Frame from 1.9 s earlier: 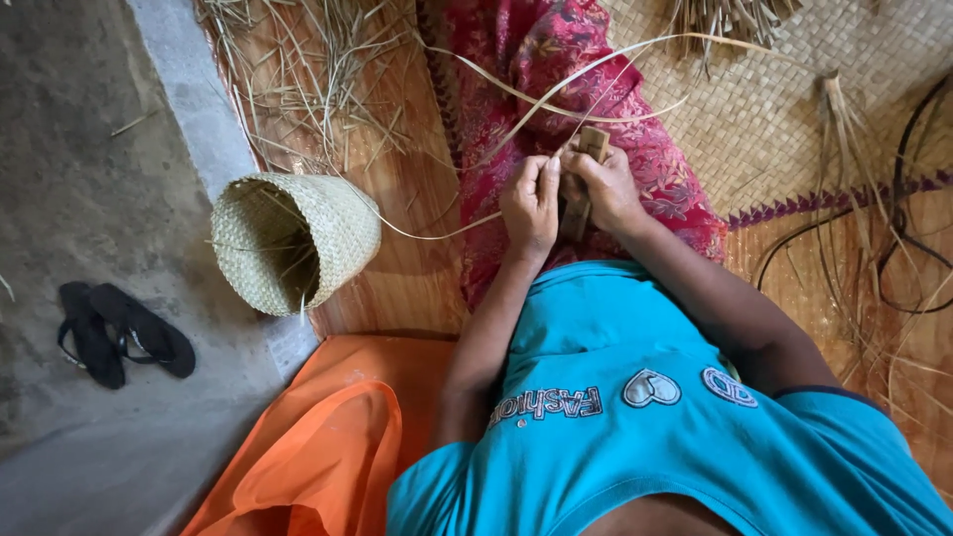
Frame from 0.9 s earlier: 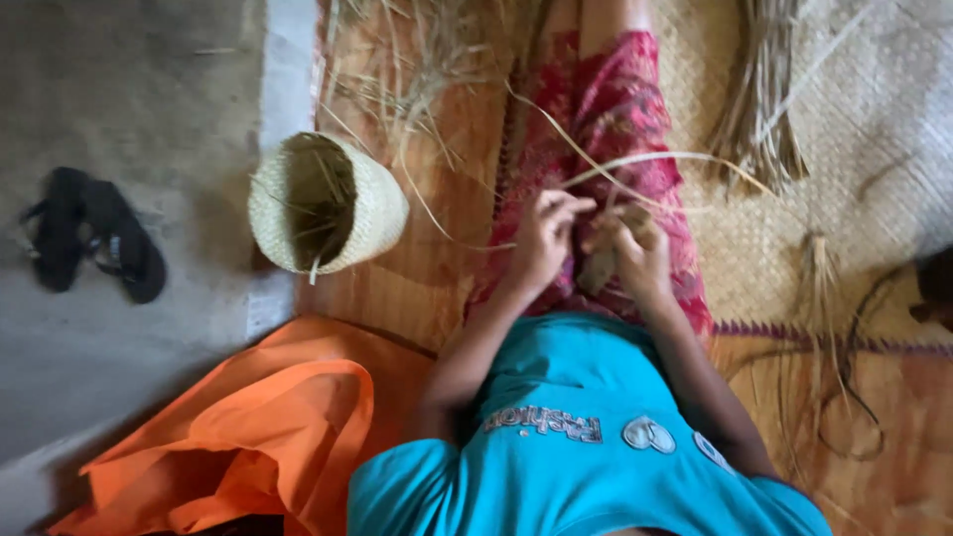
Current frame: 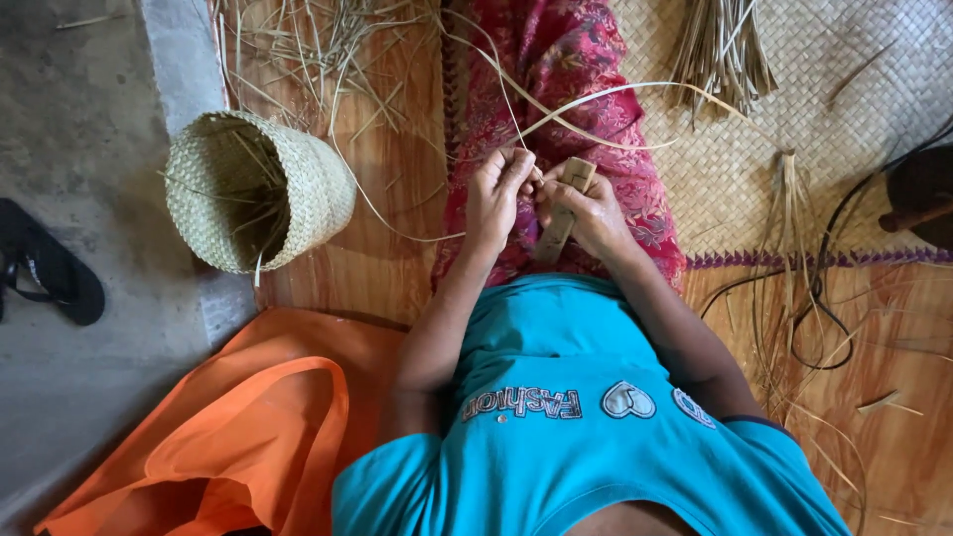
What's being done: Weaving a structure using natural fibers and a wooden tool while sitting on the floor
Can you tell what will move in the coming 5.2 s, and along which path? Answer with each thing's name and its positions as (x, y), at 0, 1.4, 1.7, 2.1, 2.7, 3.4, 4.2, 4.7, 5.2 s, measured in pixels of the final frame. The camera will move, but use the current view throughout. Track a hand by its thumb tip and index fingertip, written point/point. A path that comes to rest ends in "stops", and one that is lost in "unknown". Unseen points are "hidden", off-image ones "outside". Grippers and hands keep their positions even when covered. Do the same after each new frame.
small wooden tool: (563, 208) (576, 205) (577, 206) (572, 202) (570, 198) (568, 200) (570, 198) (586, 201) (597, 199)
long pale fiber strip: (520, 136) (535, 136) (539, 136) (528, 133) (533, 139) (523, 142) (529, 141) (550, 144) (594, 154)
left hand: (530, 155)/(535, 163) (548, 154)/(551, 159) (551, 156)/(553, 161) (537, 150)/(542, 154) (546, 168)/(547, 163) (534, 161)/(539, 161) (541, 163)/(543, 161) (552, 169)/(558, 173) (569, 179)/(565, 178)
right hand: (548, 186)/(546, 181) (566, 175)/(570, 177) (564, 172)/(563, 178) (558, 174)/(558, 173) (553, 172)/(553, 171) (544, 180)/(545, 179) (549, 177)/(548, 175) (578, 169)/(573, 159) (592, 159)/(588, 159)

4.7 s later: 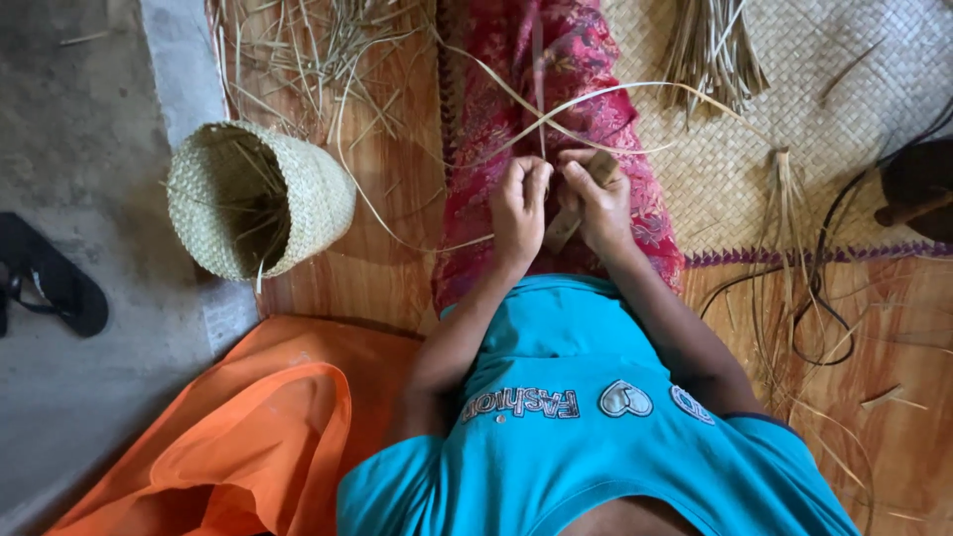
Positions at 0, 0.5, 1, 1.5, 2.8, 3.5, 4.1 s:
long pale fiber strip: (542, 141) (586, 151) (587, 152) (588, 150) (592, 143) (570, 157) (582, 153)
left hand: (544, 166)/(550, 170) (561, 176)/(557, 175) (561, 173)/(558, 176) (568, 177)/(567, 180) (566, 175)/(565, 175) (545, 173)/(551, 169) (551, 182)/(550, 185)

